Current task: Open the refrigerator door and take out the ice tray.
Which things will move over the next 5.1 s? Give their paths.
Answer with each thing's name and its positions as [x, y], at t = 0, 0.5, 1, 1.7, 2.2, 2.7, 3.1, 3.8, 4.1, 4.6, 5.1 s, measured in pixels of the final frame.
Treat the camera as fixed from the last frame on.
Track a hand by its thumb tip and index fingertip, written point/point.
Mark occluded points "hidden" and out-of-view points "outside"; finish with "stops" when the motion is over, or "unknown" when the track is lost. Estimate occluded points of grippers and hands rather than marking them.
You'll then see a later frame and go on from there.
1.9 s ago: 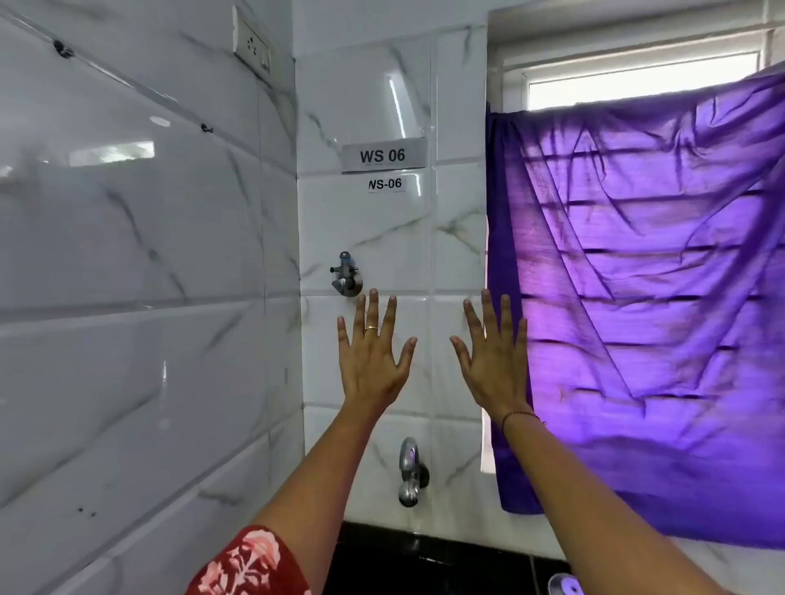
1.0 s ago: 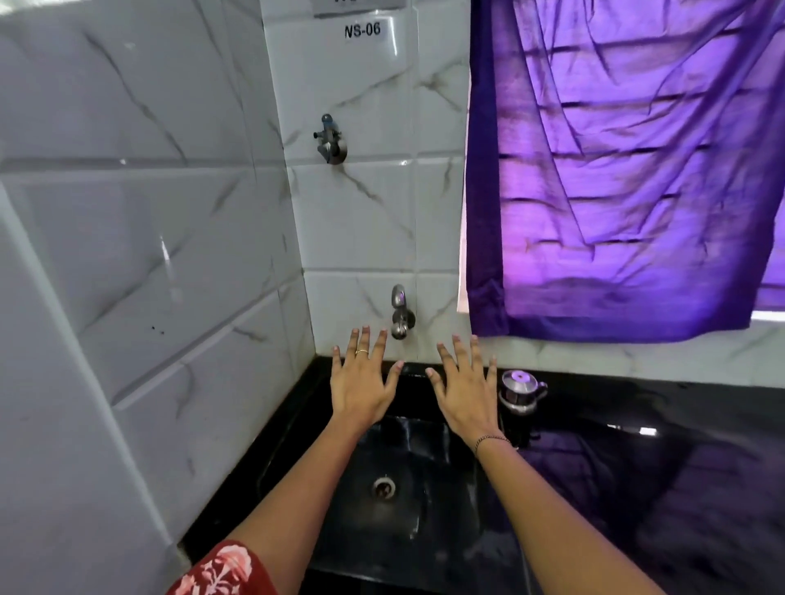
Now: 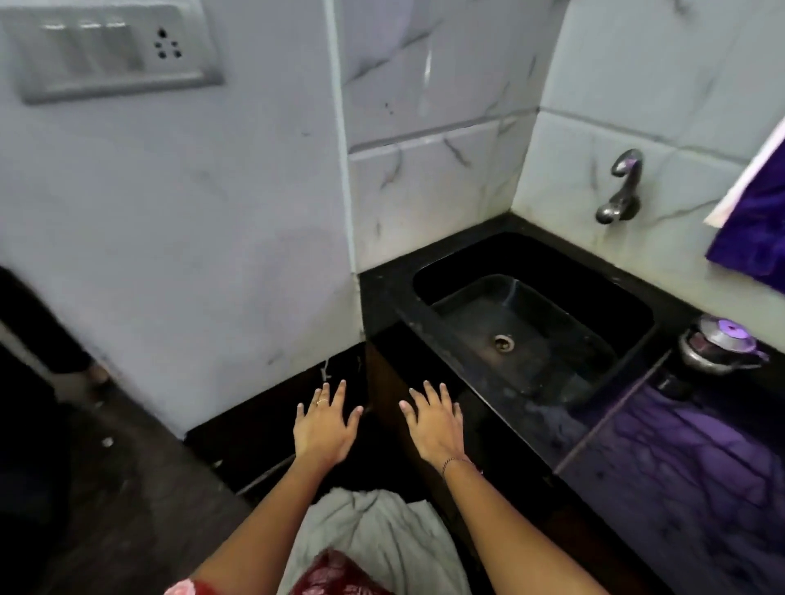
left hand: [358, 404]/[339, 377] [254, 484]/[231, 472] outside outside unknown
right hand: [404, 401]/[412, 387] [301, 469]/[307, 457] [160, 554]/[173, 554] outside outside unknown

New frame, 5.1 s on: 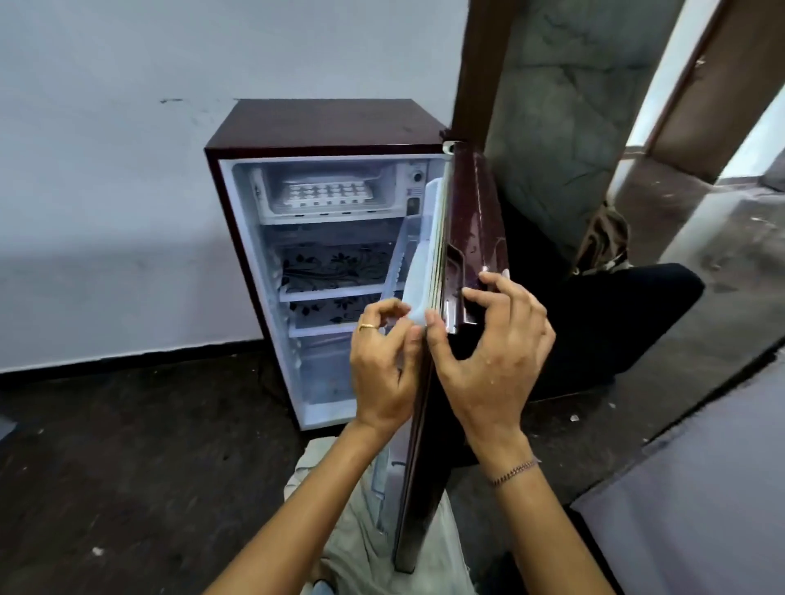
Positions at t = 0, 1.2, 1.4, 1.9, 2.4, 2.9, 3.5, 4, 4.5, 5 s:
maroon refrigerator door: [448, 307] [489, 344] [516, 325] stops
white ice tray: [328, 193] [328, 193] [328, 193] [328, 193] [328, 193] [328, 193] [326, 193] [324, 193] [335, 218] [332, 271]
left hand: [410, 318]/[418, 335] [632, 306]/[638, 256] [525, 315]/[525, 271] [365, 327]/[356, 299] [316, 281]/[308, 264] [312, 212]/[299, 200] [294, 188]/[272, 180] [288, 191]/[279, 191] [298, 218]/[284, 216] [287, 268]/[276, 268]
right hand: [432, 305]/[465, 294] [666, 300]/[693, 268] [524, 322]/[546, 278] [383, 332]/[393, 308] [346, 282]/[365, 265] [343, 214]/[358, 208] [355, 185]/[365, 187] [355, 185]/[362, 190] [366, 211]/[381, 215] [371, 258]/[375, 263]

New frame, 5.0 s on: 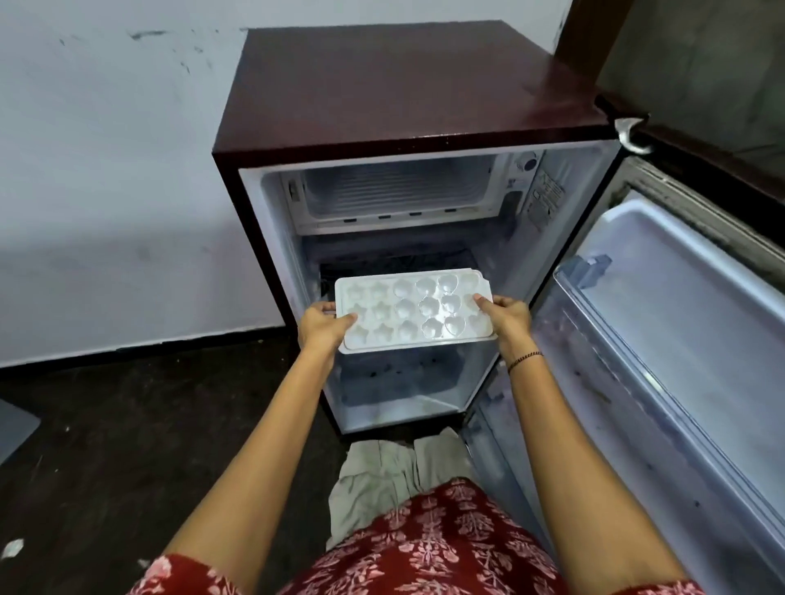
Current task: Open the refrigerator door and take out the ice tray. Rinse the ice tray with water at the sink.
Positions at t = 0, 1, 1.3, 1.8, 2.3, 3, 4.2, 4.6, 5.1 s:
white ice tray: [413, 310] [466, 544] outside outside outside hidden hidden hidden hidden
left hand: [354, 314]/[337, 309] [383, 552]/[363, 537] outside/[408, 577] outside outside unknown
right hand: [473, 297]/[478, 302] [559, 541]/[563, 534] outside outside unknown

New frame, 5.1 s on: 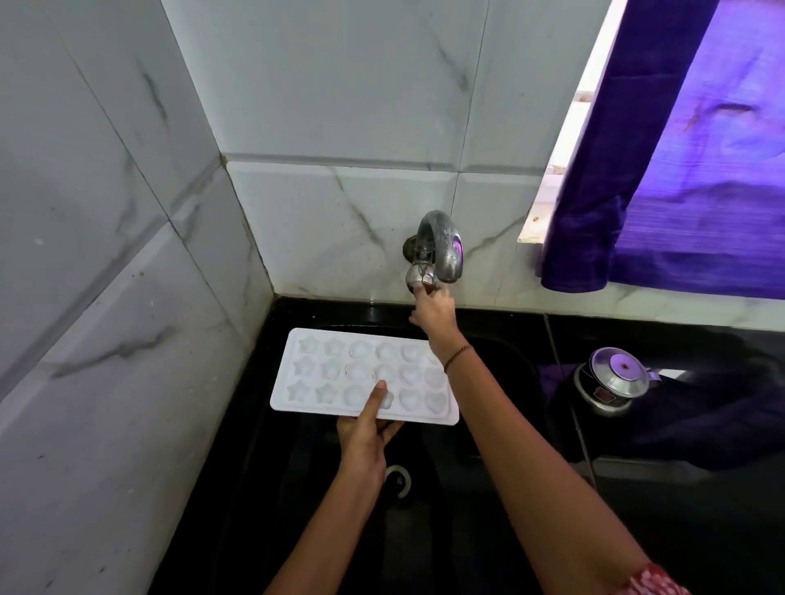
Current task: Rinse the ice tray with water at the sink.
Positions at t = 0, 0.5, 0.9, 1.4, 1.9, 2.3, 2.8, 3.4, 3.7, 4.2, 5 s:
white ice tray: [365, 375] [359, 389] [351, 385] [358, 376] [363, 353] [367, 343] [364, 343] [351, 354] [358, 345] [357, 345] [371, 361]
left hand: [387, 384]/[372, 374] [380, 398]/[363, 388] [371, 392]/[352, 382] [377, 384]/[357, 375] [382, 360]/[365, 352] [369, 347]/[366, 347] [374, 356]/[355, 343] [366, 361]/[346, 353] [371, 353]/[350, 343] [371, 354]/[349, 344] [388, 384]/[371, 377]
right hand: [415, 282]/[423, 295] [422, 325]/[432, 321] [443, 360]/[424, 356] [449, 370]/[430, 349] [419, 362]/[435, 334] [418, 393]/[431, 338] [419, 388]/[429, 335] [418, 382]/[427, 355] [430, 378]/[437, 355] [426, 377]/[432, 355] [424, 421]/[425, 393]

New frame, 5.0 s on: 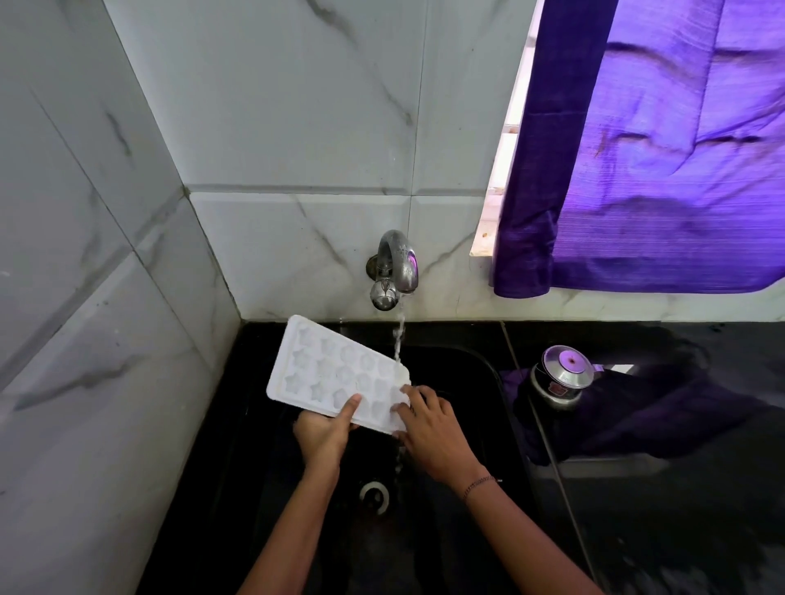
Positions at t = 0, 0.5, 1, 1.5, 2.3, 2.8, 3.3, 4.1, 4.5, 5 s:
white ice tray: [341, 375] [344, 401] [346, 399] [347, 391] [356, 369] [348, 368] [355, 356] [353, 359] [358, 369] [360, 399]
left hand: [359, 395]/[342, 391] [363, 417]/[346, 414] [361, 411]/[342, 405] [361, 401]/[342, 394] [364, 391]/[359, 385] [354, 388]/[342, 378] [362, 378]/[349, 366] [360, 381]/[347, 373] [361, 402]/[350, 394] [347, 405]/[339, 393]
right hand: [395, 429]/[396, 402] [409, 408]/[397, 382] [387, 391]/[389, 378] [385, 389]/[391, 370] [383, 407]/[397, 364] [375, 401]/[390, 356] [398, 388]/[402, 371] [391, 396]/[400, 373] [381, 425]/[386, 396] [401, 399]/[402, 386]

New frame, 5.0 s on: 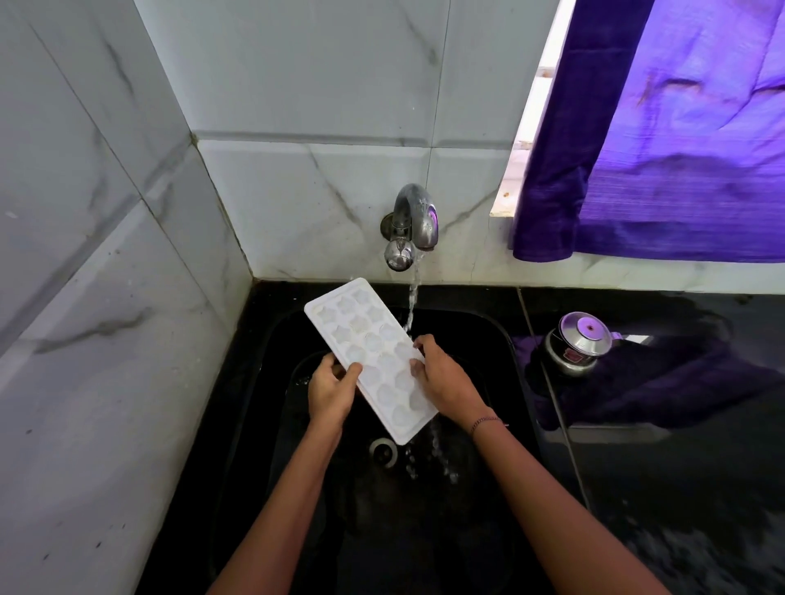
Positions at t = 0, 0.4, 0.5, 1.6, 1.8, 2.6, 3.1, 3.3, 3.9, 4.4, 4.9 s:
white ice tray: [373, 358] [377, 353] [377, 351] [397, 342] [402, 340] [430, 335] [422, 340] [415, 338] [383, 356] [395, 378] [386, 372]
left hand: [359, 364]/[351, 352] [358, 354]/[359, 345] [360, 351]/[360, 343] [389, 365]/[382, 342] [391, 361]/[387, 340] [408, 349]/[408, 330] [401, 355]/[399, 335] [396, 356]/[393, 334] [376, 376]/[368, 351] [370, 391]/[367, 373] [362, 386]/[359, 368]
right hand: [414, 360]/[415, 347] [410, 360]/[408, 350] [423, 357]/[412, 337] [422, 357]/[403, 336] [423, 354]/[406, 335] [423, 365]/[410, 331] [415, 351]/[403, 334] [409, 363]/[394, 335] [407, 382]/[400, 362] [416, 363]/[414, 353] [409, 361]/[409, 347]

